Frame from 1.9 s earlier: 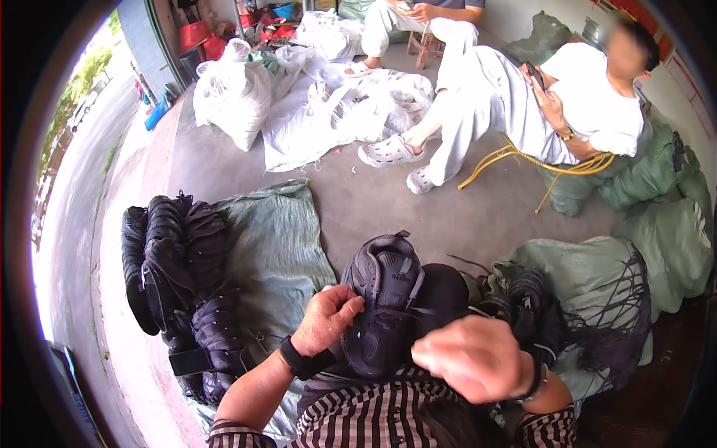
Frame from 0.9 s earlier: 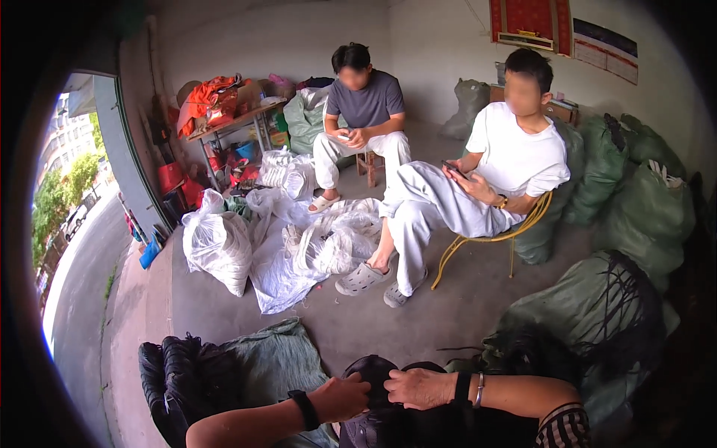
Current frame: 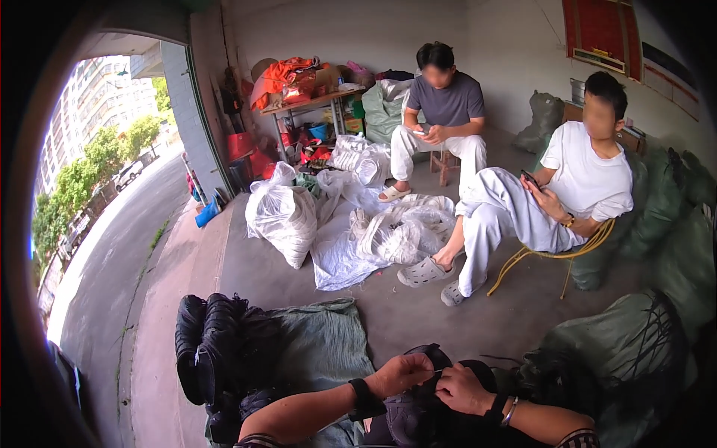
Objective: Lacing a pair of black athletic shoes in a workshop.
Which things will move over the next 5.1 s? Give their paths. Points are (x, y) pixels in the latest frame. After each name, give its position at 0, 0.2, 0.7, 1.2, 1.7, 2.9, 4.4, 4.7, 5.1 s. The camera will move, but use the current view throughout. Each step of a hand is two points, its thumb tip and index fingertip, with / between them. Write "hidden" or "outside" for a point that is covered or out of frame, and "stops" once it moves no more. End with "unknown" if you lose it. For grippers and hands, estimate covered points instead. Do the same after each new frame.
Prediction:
black shoelace: (437, 373) (444, 379) (433, 394) (429, 398) (430, 399) (436, 393) (452, 388) (456, 388) (448, 379)
left hand: (430, 375)/(430, 377) (423, 380)/(423, 378) (406, 384)/(407, 379) (408, 381)/(409, 376) (410, 382)/(416, 377) (415, 385)/(424, 379) (425, 387)/(425, 386) (425, 389)/(425, 387) (440, 396)/(443, 390)
right hand: (437, 395)/(440, 391) (473, 335)/(466, 342) (462, 378)/(457, 379) (459, 381)/(454, 384) unknown

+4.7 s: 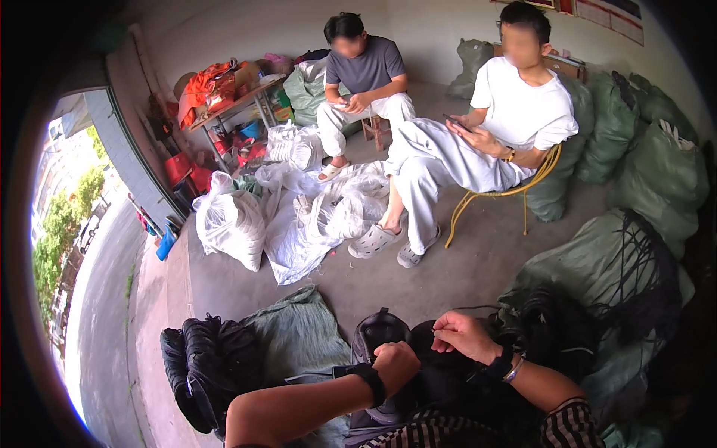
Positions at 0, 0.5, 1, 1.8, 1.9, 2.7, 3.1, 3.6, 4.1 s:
black shoelace: (422, 354) (410, 347) (413, 353) (389, 366) (390, 366) (391, 363) (390, 364) (387, 373) (379, 358)
left hand: (393, 362)/(392, 360) (407, 366)/(408, 359) (424, 373)/(424, 365) (377, 361)/(373, 358) (377, 361)/(374, 358) (376, 365)/(373, 361) (381, 367)/(373, 364) (383, 368)/(375, 373) (308, 347)/(326, 353)
right hand: (436, 332)/(434, 331) (411, 342)/(410, 340) (408, 350)/(410, 347) (399, 356)/(403, 355) (399, 356)/(402, 355) (400, 358)/(404, 354) (394, 354)/(393, 360) (399, 373)/(412, 364) (421, 370)/(422, 365)

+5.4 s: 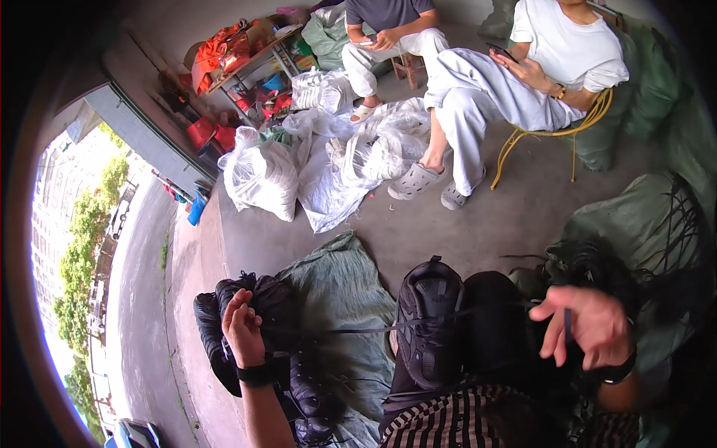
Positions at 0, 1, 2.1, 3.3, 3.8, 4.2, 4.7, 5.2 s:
black shoelace: (417, 323) (465, 317) (454, 307) (439, 326) (444, 321) stops
left hand: (239, 305)/(239, 291) (373, 340)/(375, 334) (427, 374)/(414, 369) (427, 346)/(424, 331) (425, 335)/(418, 329) (416, 334)/(415, 326) (424, 329)/(420, 321) (409, 331)/(396, 321)
right hand: (598, 354)/(558, 285) outside (480, 300)/(487, 270) (465, 326)/(471, 321) (467, 314)/(469, 318) (470, 311)/(472, 318) (474, 308)/(484, 312) (499, 296)/(503, 293)

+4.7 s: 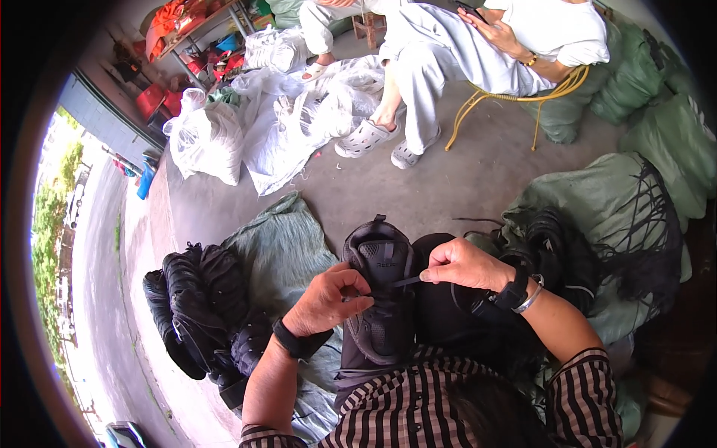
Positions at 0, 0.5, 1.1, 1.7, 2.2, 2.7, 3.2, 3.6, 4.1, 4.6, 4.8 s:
black shoelace: (388, 288) (390, 287) (385, 296) (371, 292) (368, 286) (370, 288) (387, 286) stops
left hand: (368, 300)/(363, 292) (353, 302)/(338, 291) (352, 308)/(342, 306) (317, 278)/(317, 274) (292, 277)/(293, 272) (300, 273)/(301, 269) (318, 290)/(319, 279) (344, 295)/(347, 292) (354, 294)/(354, 300) (359, 286)/(354, 291) (358, 289)/(352, 293)
right hand: (422, 277)/(434, 281) (450, 264)/(455, 260) (412, 303)/(416, 295) (408, 295)/(405, 290) (422, 297)/(420, 275) (418, 296)/(413, 303) (508, 246)/(500, 236) (424, 284)/(425, 284) (431, 273)/(425, 271) (420, 285)/(423, 286) (415, 282)/(422, 282)

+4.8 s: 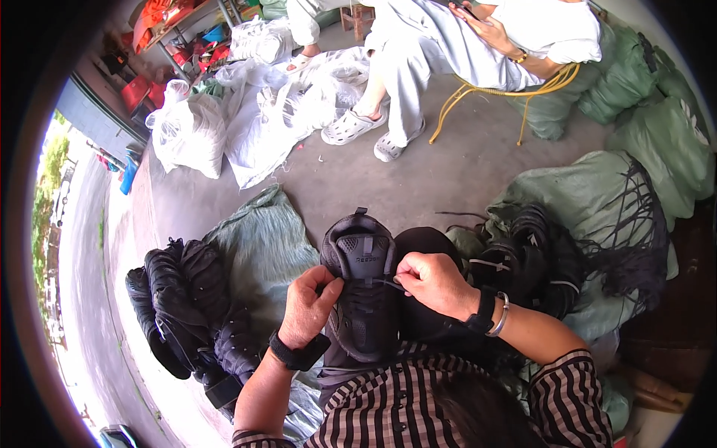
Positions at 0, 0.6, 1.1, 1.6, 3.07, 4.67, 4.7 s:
black shoelace: (370, 284) (361, 289) (366, 289) (385, 284) (353, 288) (360, 278) (362, 276)
left hand: (340, 284)/(333, 289) (331, 287)/(341, 265) (340, 285)/(354, 278) (378, 291)/(381, 281) (334, 289)/(329, 278) (206, 211)/(214, 214) (193, 219)/(199, 221)
right hand: (398, 277)/(405, 277) (400, 277)/(399, 274) (384, 277)/(391, 271) (409, 264)/(418, 260) (351, 252)/(352, 249) (647, 163)/(642, 151) (642, 173)/(638, 164)

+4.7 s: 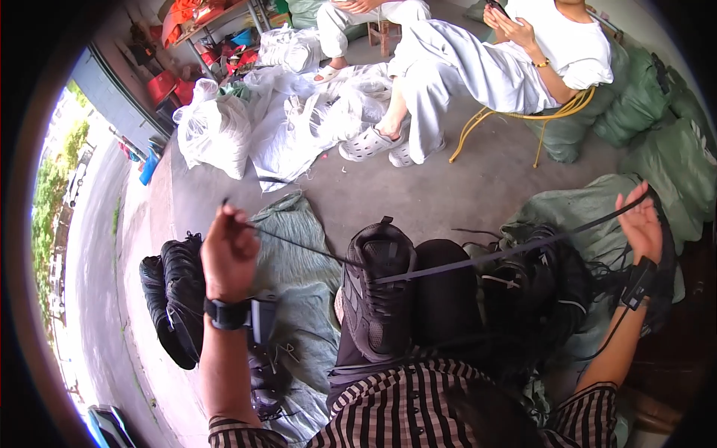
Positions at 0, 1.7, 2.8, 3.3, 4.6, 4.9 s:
black athletic shoe: (378, 291) (381, 293) (381, 294) (386, 310) (380, 291) (380, 292)
black shoelace: (387, 278) (383, 291) (384, 295) (400, 263) (371, 281) (372, 284)
left hand: (223, 210)/(229, 212) (359, 283)/(358, 295) (373, 284)/(366, 277) (412, 220)/(400, 194) (205, 253)/(213, 237) (195, 255)/(200, 241)
right hand: (650, 195)/(647, 186) (423, 280)/(422, 277) (402, 273)/(405, 272) (405, 302)/(394, 289) (428, 272)/(431, 273) (425, 271)/(426, 271)

